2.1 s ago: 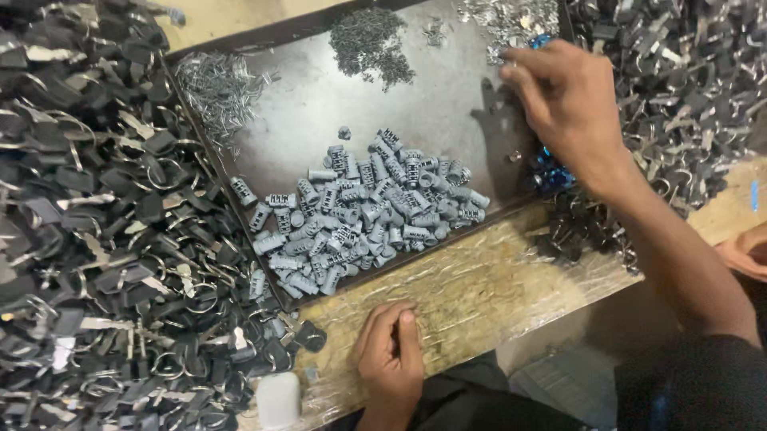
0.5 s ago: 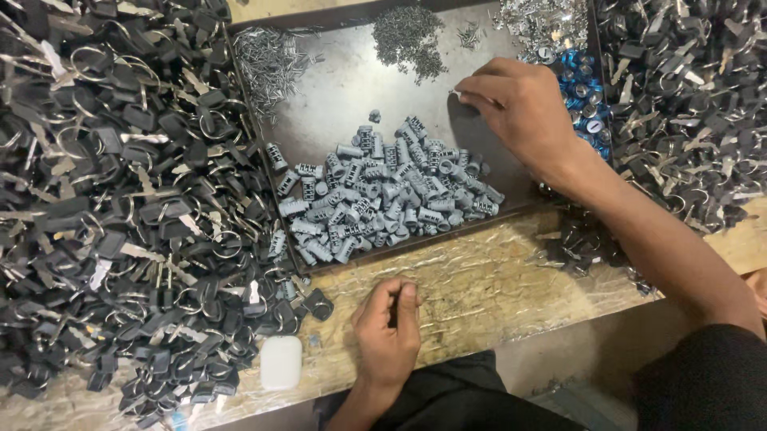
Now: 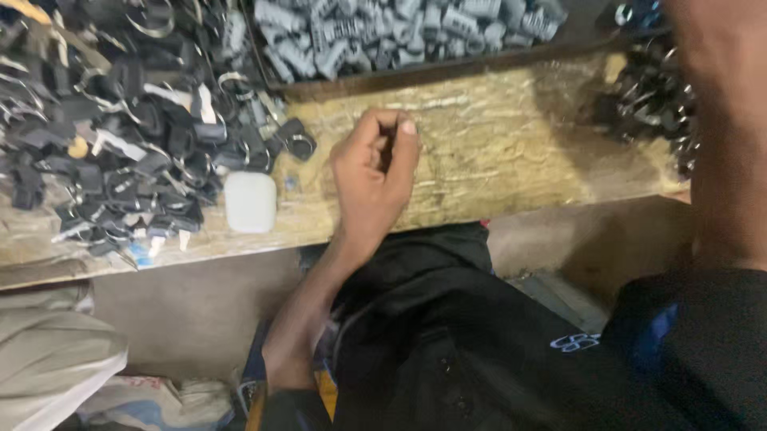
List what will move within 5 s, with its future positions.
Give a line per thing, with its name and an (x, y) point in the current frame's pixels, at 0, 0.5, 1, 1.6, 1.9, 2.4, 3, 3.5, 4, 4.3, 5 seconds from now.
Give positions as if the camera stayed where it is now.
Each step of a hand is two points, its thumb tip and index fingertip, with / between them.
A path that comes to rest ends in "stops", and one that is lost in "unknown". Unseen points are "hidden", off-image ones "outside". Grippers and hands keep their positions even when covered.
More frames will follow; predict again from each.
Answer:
tiny silver shutter plate: hidden hidden hidden hidden hidden hidden outside (547, 71) (498, 205) (487, 198) hidden
left hand: (410, 127)/(411, 134) (407, 104)/(402, 115) (382, 178)/(381, 176) (383, 207)/(380, 202) (374, 177)/(374, 175) (384, 149)/(384, 155) (421, 167)/(415, 167) (433, 164)/(432, 173) (484, 197)/(487, 198) (476, 197)/(479, 198) (450, 159)/(445, 161)
right hand: (603, 5)/(603, 15) (409, 187)/(408, 161) (436, 150)/(435, 122) (470, 208)/(465, 184) (426, 122)/(421, 90) (450, 249)/(446, 232) outside (545, 70)/(539, 66) (509, 211)/(503, 202) (498, 200)/(492, 195) outside

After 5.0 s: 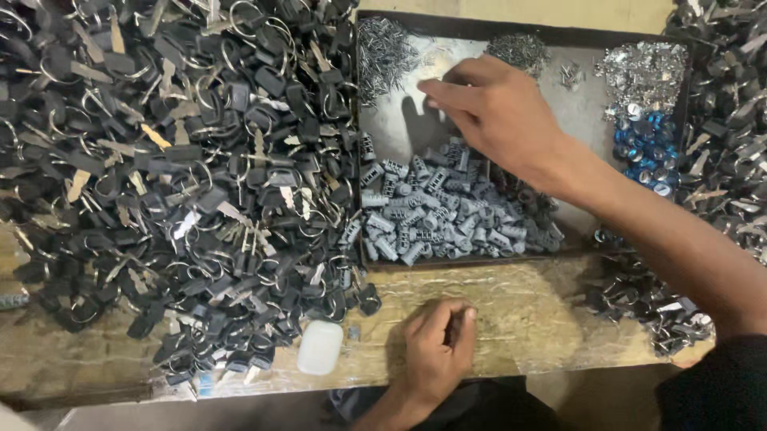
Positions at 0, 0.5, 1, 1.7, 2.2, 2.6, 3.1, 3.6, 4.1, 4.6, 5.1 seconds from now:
small grey lock shutter housing: hidden hidden hidden hidden hidden (477, 315) (491, 339) (497, 338) (485, 329) (495, 326) (508, 323)
thin metal pin: hidden hidden hidden (433, 105) (427, 101) (497, 320) (516, 344) (508, 338) hidden hidden hidden
left hand: (471, 314)/(466, 314) (485, 320)/(479, 318) (472, 305)/(467, 305) (477, 317)/(472, 313) (461, 310)/(457, 308) (469, 316)/(478, 314) (481, 338)/(489, 338) (488, 335)/(489, 333) (485, 333)/(491, 331) (465, 317)/(468, 323) (502, 324)/(513, 338)
right hand: (447, 114)/(434, 97) (416, 104)/(416, 96) (408, 98)/(403, 91) (476, 112)/(444, 102) (467, 136)/(444, 109) (502, 324)/(516, 322) (518, 340)/(530, 343) (520, 335)/(532, 329) (520, 350)/(513, 326) (510, 142)/(516, 122) (530, 335)/(537, 311)

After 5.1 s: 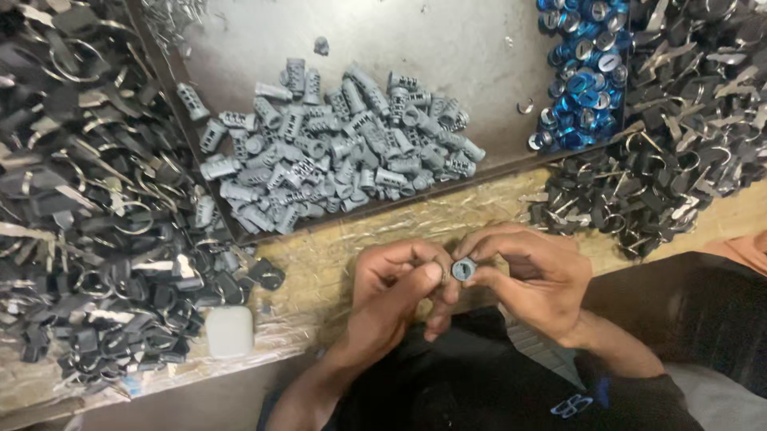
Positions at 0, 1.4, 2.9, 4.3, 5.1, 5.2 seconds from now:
grey slotted lock cylinder: (463, 271) (416, 268) (415, 274) (432, 283) hidden hidden
blue metal lock cap: hidden hidden (437, 265) (433, 277) (433, 285) (431, 288)
left hand: (431, 268)/(447, 280) (412, 266)/(412, 262) (414, 273)/(409, 268) (435, 281)/(438, 272) (427, 285)/(430, 269) (428, 287)/(425, 270)
right hand: (472, 270)/(475, 244) (544, 40)/(548, 28) (455, 256)/(461, 243) (480, 282)/(483, 264) (457, 270)/(458, 268) (451, 265)/(452, 270)

